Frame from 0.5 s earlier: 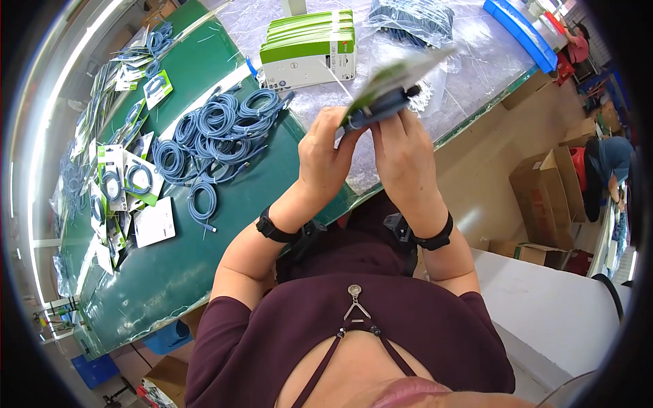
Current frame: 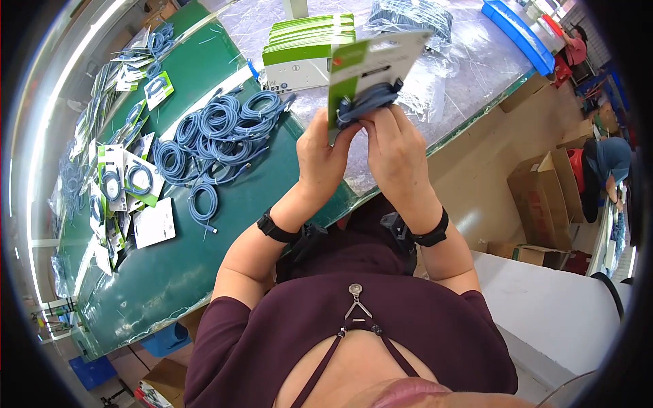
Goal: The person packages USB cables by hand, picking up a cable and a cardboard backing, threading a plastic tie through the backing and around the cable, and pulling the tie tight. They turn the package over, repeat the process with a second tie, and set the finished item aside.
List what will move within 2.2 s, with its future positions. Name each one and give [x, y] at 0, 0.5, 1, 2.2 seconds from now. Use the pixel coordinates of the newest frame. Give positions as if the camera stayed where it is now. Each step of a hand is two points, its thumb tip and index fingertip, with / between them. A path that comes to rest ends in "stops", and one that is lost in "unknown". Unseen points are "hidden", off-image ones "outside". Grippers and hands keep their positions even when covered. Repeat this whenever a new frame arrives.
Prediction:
green and white backing card with coiled blue USB cable: [371, 84] [344, 82] [343, 86] [291, 99]
white plastic zip tie: hidden [363, 135] [361, 131] [337, 119]
left hand: [355, 125]/[343, 108] [352, 122]/[346, 99] [352, 125]/[346, 104] [305, 129]/[310, 114]
right hand: [370, 122]/[365, 115] [377, 122]/[372, 113] [376, 120]/[374, 101] [365, 125]/[366, 121]

